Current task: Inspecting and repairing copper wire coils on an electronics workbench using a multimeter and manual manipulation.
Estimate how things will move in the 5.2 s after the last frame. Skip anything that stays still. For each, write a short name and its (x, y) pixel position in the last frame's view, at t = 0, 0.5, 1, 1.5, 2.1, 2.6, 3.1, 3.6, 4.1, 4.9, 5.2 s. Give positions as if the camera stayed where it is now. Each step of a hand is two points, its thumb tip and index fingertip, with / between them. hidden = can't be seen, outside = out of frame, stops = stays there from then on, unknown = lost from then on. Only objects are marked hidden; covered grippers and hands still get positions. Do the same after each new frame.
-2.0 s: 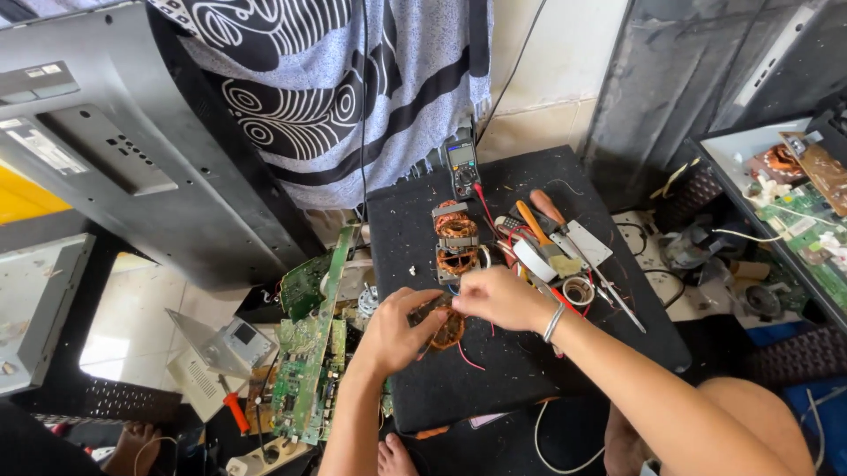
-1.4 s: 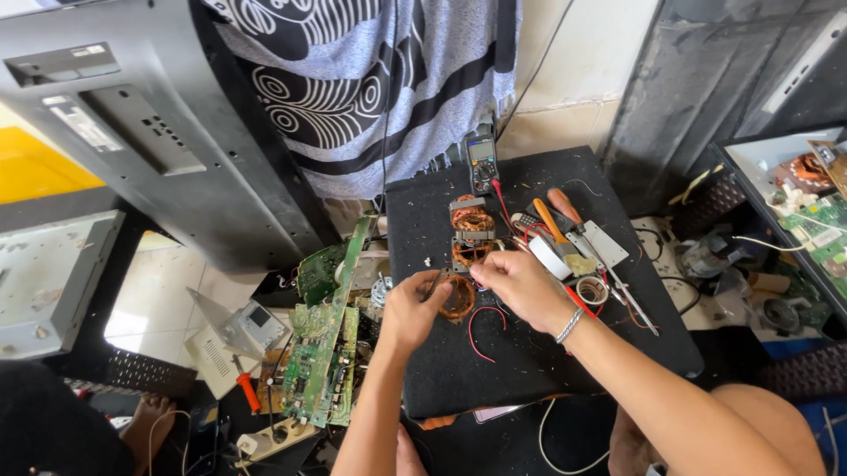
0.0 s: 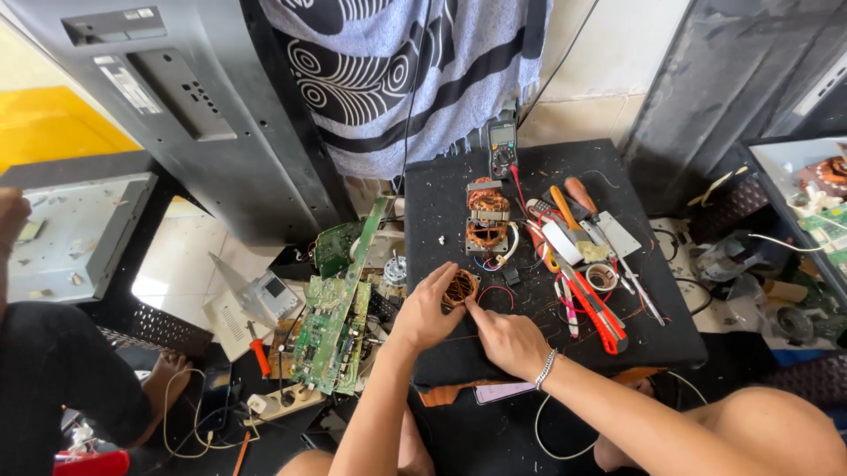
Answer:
round copper-wound motor stator: (459, 288) (460, 289) (459, 288) (457, 285) (453, 285) (444, 271) (446, 271) (455, 277) (456, 276) (449, 277) (449, 277)
left hand: (462, 311)/(457, 265) (466, 307)/(451, 270) (467, 302)/(449, 271) (465, 299)/(444, 268) (459, 296)/(439, 268) (454, 279)/(426, 257) (439, 274)/(433, 257) (455, 259)/(458, 258) (460, 260)/(458, 261) (458, 286)/(451, 271) (459, 287)/(452, 269)
right hand: (483, 324)/(467, 301) (490, 330)/(470, 308) (480, 329)/(469, 308) (524, 295)/(514, 282) (498, 284)/(488, 281) (490, 266)/(485, 262) (491, 271)/(483, 268) (489, 280)/(485, 270) (476, 268)/(472, 267) (490, 304)/(484, 305) (487, 299)/(480, 301)

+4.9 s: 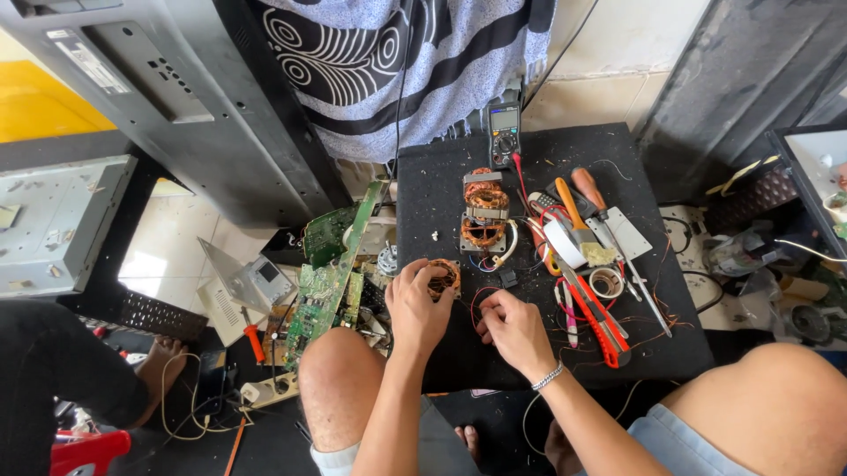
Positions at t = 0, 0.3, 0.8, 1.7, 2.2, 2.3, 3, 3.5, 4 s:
left hand: (451, 292)/(444, 275) (451, 294)/(445, 274) (448, 292)/(448, 264) (434, 278)/(429, 271) (432, 286)/(427, 285) (432, 288)/(429, 287) (429, 283)/(426, 282) stops
right hand: (485, 312)/(479, 313) (481, 307)/(475, 308) (494, 297)/(487, 296) (491, 299)/(492, 301) (481, 304)/(485, 309) (477, 307)/(482, 312) (464, 307)/(463, 308) (463, 300)/(468, 294) (460, 294)/(467, 290)

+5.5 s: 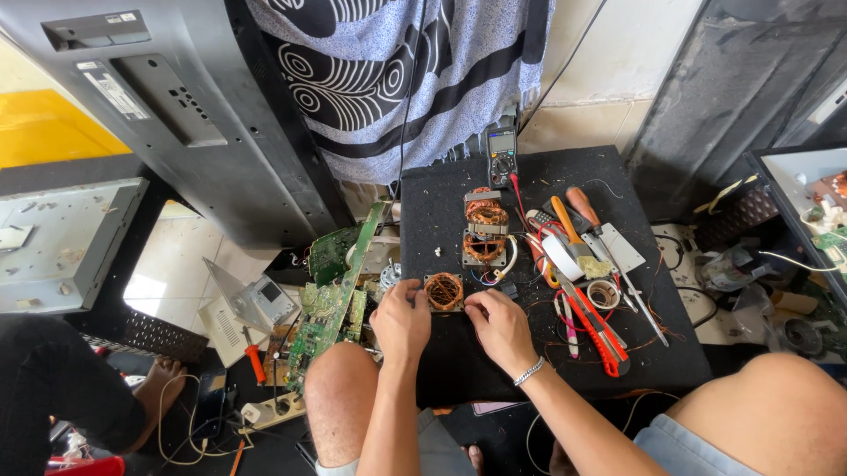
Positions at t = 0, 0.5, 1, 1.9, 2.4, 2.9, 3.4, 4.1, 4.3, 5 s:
left hand: (423, 293)/(420, 284) (420, 296)/(419, 289) (421, 297)/(420, 292) (409, 287)/(409, 293) (363, 264)/(378, 274) (363, 253)/(378, 263) (431, 298)/(418, 280) (431, 295)/(423, 275) (432, 294)/(429, 276) (430, 295)/(428, 283)
right hand: (466, 309)/(464, 305) (467, 307)/(466, 298) (464, 306)/(464, 298) (479, 313)/(476, 303) (431, 298)/(420, 272) (410, 293)/(410, 292) (404, 226)/(405, 242) (491, 394)/(497, 402) (559, 341)/(559, 340) (424, 273)/(430, 273)

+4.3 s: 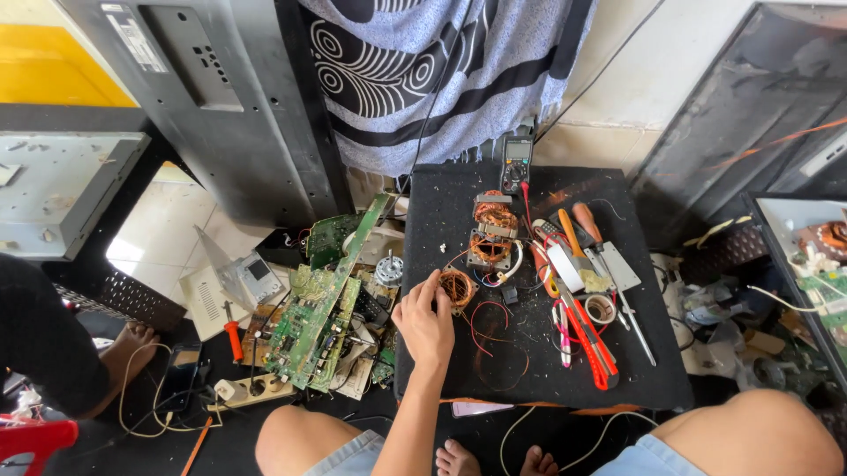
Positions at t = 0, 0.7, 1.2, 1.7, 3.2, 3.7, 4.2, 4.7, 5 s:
left hand: (440, 291)/(438, 273) (437, 292)/(435, 281) (445, 293)/(446, 283) (448, 295)/(449, 285) stops
right hand: (552, 354)/(552, 353) (431, 270)/(436, 271) (446, 158)/(448, 166) unknown

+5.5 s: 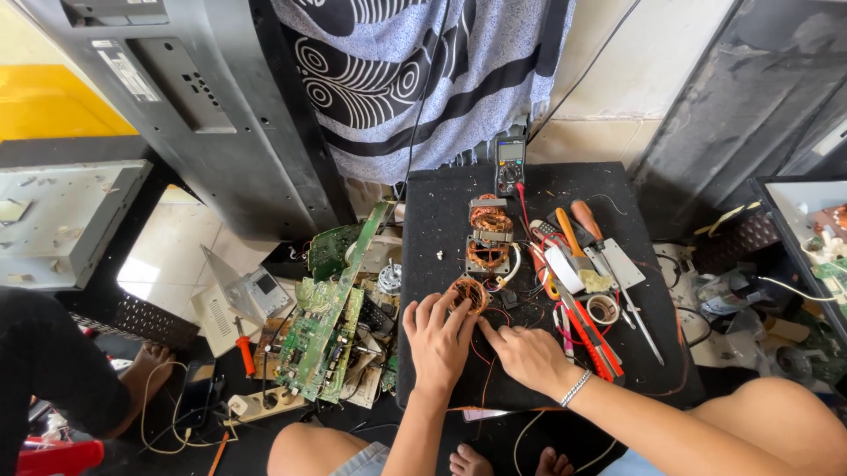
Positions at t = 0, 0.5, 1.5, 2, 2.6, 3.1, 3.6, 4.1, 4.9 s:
left hand: (474, 312)/(466, 300) (474, 311)/(466, 298) (472, 355)/(486, 361) (490, 349)/(499, 350) (465, 322)/(470, 329) (483, 319)/(464, 305) (468, 321)/(462, 336) (473, 323)/(465, 336) (474, 326)/(464, 335)
right hand: (502, 340)/(481, 318) (502, 355)/(489, 326) (518, 356)/(529, 368) (501, 358)/(489, 340) (500, 348)/(497, 345) (496, 382)/(497, 388) (527, 359)/(522, 358) (486, 319)/(482, 318) (488, 318)/(487, 318)

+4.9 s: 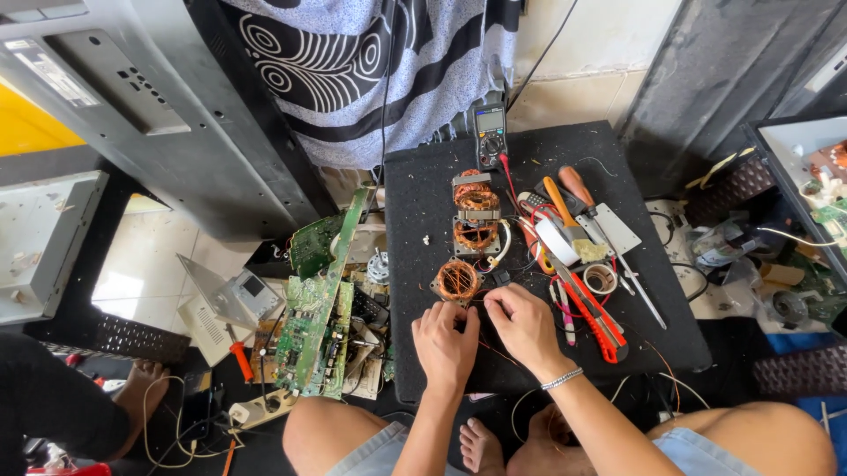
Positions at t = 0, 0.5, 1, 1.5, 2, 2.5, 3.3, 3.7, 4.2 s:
left hand: (473, 312)/(464, 323) (472, 310)/(463, 324) (469, 307)/(463, 324) (462, 304)/(458, 325) (450, 289)/(444, 281) (439, 288)/(443, 286) (445, 287)/(445, 289) (447, 279)/(440, 281) (436, 277)/(435, 271)

